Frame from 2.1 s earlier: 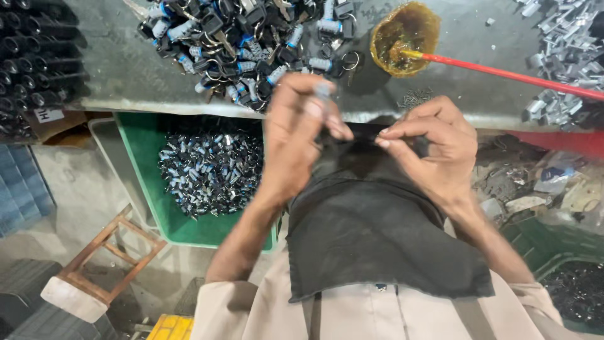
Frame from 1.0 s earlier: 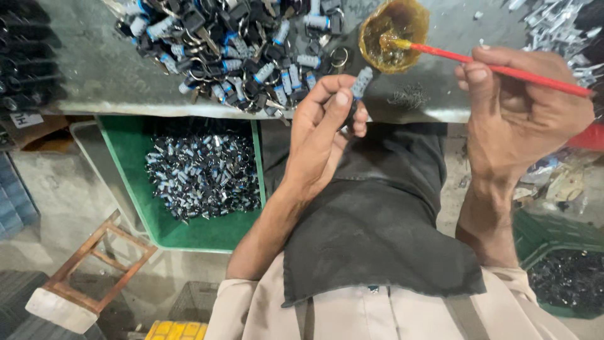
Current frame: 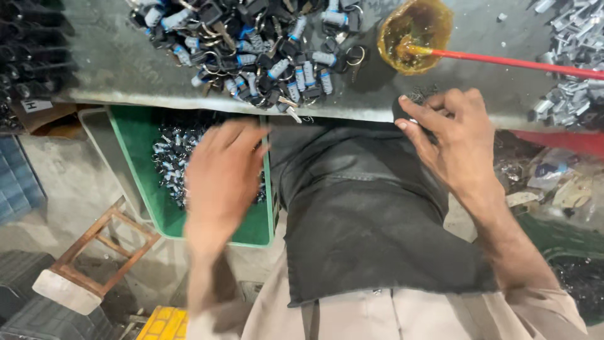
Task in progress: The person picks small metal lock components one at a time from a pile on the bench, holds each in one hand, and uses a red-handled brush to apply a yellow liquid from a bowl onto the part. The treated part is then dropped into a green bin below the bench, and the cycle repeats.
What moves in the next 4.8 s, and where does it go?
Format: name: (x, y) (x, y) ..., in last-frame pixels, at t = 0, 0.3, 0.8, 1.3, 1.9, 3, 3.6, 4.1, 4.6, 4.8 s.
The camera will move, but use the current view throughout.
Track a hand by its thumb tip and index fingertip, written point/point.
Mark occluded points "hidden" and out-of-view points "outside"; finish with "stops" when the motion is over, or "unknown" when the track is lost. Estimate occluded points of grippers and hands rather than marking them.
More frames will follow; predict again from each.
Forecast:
red-handled brush: (505, 61) (505, 61) (505, 61) (505, 61) (505, 61) (505, 61) (505, 61) (504, 78) (527, 68) (519, 75)
grey and blue lock cylinder with keys: (334, 18) (346, 64) (361, 120) (374, 126) (363, 125) (379, 123) (380, 128) (379, 99) (379, 80) (325, 162)
left hand: (262, 150)/(264, 131) (328, 30)/(330, 3) (363, 125)/(376, 127) (387, 133)/(383, 131) (382, 134)/(378, 131) (373, 131)/(383, 118) (373, 135)/(384, 121) (362, 105)/(371, 96) (357, 90)/(375, 82) (326, 164)/(343, 145)
right hand: (400, 124)/(401, 101) (400, 130)/(395, 109) (408, 127)/(416, 119) (400, 137)/(407, 127) (392, 140)/(398, 132) (389, 133)/(399, 127) (390, 137)/(402, 132) (487, 84)/(502, 72) (532, 66)/(527, 62) (437, 118)/(441, 96)

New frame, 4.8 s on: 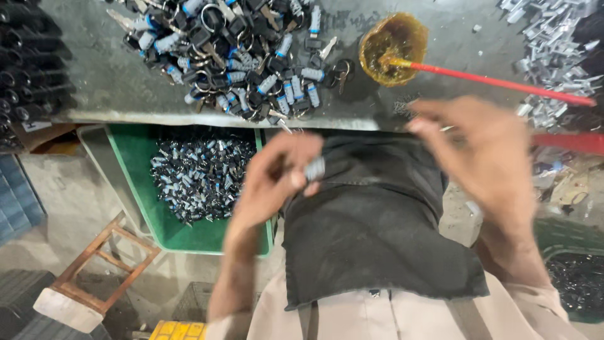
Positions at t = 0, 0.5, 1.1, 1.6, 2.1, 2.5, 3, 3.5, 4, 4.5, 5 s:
red-handled brush: (493, 82) (493, 82) (493, 82) (493, 82) (482, 89) (499, 79) (495, 71) stops
grey and blue lock cylinder with keys: (312, 74) (326, 108) (342, 145) (355, 139) (366, 108) (369, 81) hidden hidden hidden hidden hidden
grey and blue lock cylinder with keys: (315, 19) (315, 19) (315, 19) (315, 19) (315, 19) (315, 19) (315, 19) (293, 73) (352, 140) (353, 150) (349, 139)
left hand: (315, 173)/(331, 153) (313, 76)/(312, 65) (335, 136)/(370, 129) (347, 152)/(357, 135) (349, 117)/(357, 107) (348, 94)/(366, 88) (255, 175)/(246, 170) (308, 85)/(296, 76) (348, 152)/(356, 134) (344, 156)/(359, 141) (337, 145)/(353, 135)
right hand: (419, 124)/(421, 103) (378, 137)/(372, 123) (372, 147)/(382, 140) (364, 151)/(372, 143) (466, 92)/(485, 81) (520, 80)/(514, 78) (384, 128)/(384, 98) (378, 140)/(376, 122) (363, 148)/(373, 139) (359, 157)/(378, 138) (362, 148)/(372, 124)

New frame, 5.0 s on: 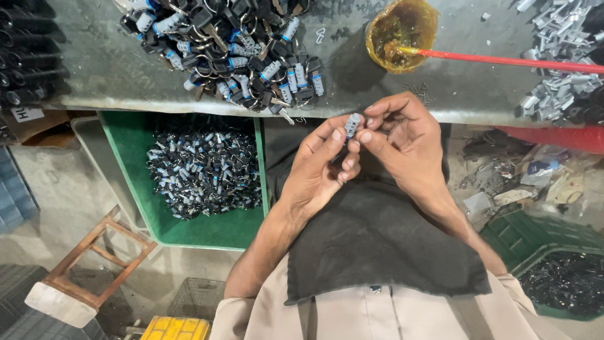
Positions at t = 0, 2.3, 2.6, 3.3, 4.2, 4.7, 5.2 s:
grey and blue lock cylinder with keys: hidden hidden hidden (369, 128) (372, 113) (377, 133) (365, 61)
left hand: (339, 133)/(355, 123) outside (313, 2)/outside (388, 137)/(388, 137) (366, 121)/(374, 110) (366, 132)/(382, 121) (347, 75)/(361, 69)
right hand: (364, 136)/(375, 112) (450, 103)/(426, 90) (454, 113)/(445, 90) (399, 142)/(410, 132) (381, 126)/(392, 119) (388, 138)/(414, 101) (525, 62)/(529, 57)

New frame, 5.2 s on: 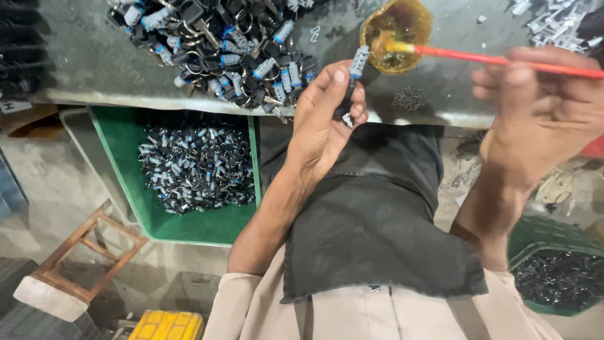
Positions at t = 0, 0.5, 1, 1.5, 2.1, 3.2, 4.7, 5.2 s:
grey and blue lock cylinder with keys: hidden hidden hidden hidden (305, 147) (356, 136) hidden hidden
left hand: (339, 77)/(354, 71) (341, 83)/(361, 76) (235, 181)/(233, 173) unknown
right hand: (515, 69)/(519, 64) (532, 82)/(535, 71) (376, 123)/(374, 92) (371, 129)/(366, 105) (390, 122)/(401, 121) (365, 145)/(377, 137) (450, 85)/(445, 73) (404, 123)/(407, 102)

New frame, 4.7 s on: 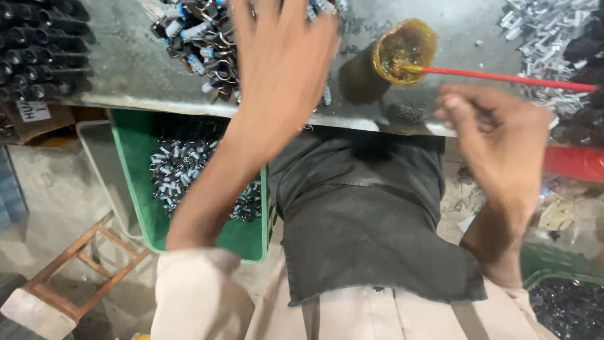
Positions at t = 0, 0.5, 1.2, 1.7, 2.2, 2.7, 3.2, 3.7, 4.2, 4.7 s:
red-handled brush: (500, 78) (500, 78) (500, 78) (500, 78) (493, 90) (503, 84) (494, 73) stops
grey and blue lock cylinder with keys: hidden hidden (359, 129) (371, 136) (375, 114) (379, 90) hidden hidden hidden hidden
grey and blue lock cylinder with keys: (327, 94) (327, 94) (327, 94) (327, 94) (327, 94) (327, 94) (327, 94) (349, 116) (371, 137) (376, 137)
left hand: (324, 45)/(315, 45) (335, 19)/outside (354, 140)/(362, 124) (366, 142)/(377, 132) (361, 125)/(370, 116) (359, 98)/(376, 94) (250, 178)/(245, 166) (327, 97)/(337, 86) (362, 139)/(371, 129) (366, 145)/(377, 134)
right hand: (454, 97)/(449, 88) (411, 135)/(414, 115) (387, 144)/(394, 135) (380, 146)/(387, 140) (463, 99)/(485, 84) (522, 85)/(517, 85) (411, 127)/(414, 111) (384, 137)/(378, 120) (398, 141)/(410, 133) (383, 147)/(392, 140)

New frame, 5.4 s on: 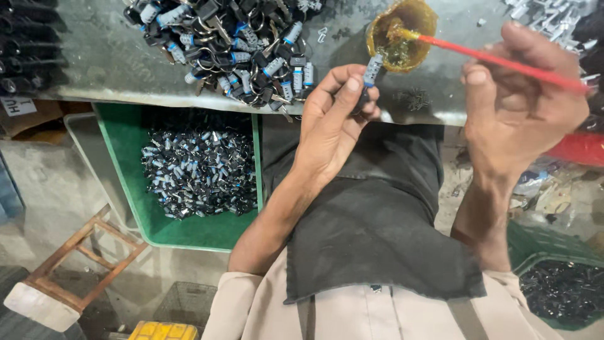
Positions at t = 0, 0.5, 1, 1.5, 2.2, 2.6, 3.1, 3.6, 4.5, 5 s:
red-handled brush: (493, 60) (507, 68) (477, 79) (477, 79) (477, 79) (477, 79) (508, 69) (512, 69) (498, 65) (498, 65)
grey and blue lock cylinder with keys: (309, 75) (309, 75) (309, 75) (330, 83) (359, 123) (367, 137) (370, 59) (379, 68) hidden hidden
grey and blue lock cylinder with keys: (297, 79) (297, 79) (297, 79) (297, 79) (297, 79) (297, 79) (297, 79) (297, 79) (315, 72) (335, 106)
left hand: (352, 84)/(363, 74) (349, 85)/(362, 75) (250, 184)/(250, 172) (326, 85)/(319, 74) (353, 135)/(361, 123) (354, 138)/(370, 133) (350, 73)/(367, 66) (357, 82)/(377, 74) (319, 86)/(303, 79) (327, 103)/(348, 113)
right hand: (487, 63)/(498, 54) (534, 65)/(530, 62) (402, 123)/(401, 101) (387, 129)/(388, 102) (368, 137)/(377, 129) (381, 146)/(406, 107) (528, 73)/(525, 70) (525, 72)/(523, 67) (392, 126)/(383, 110) (389, 110)/(389, 103)

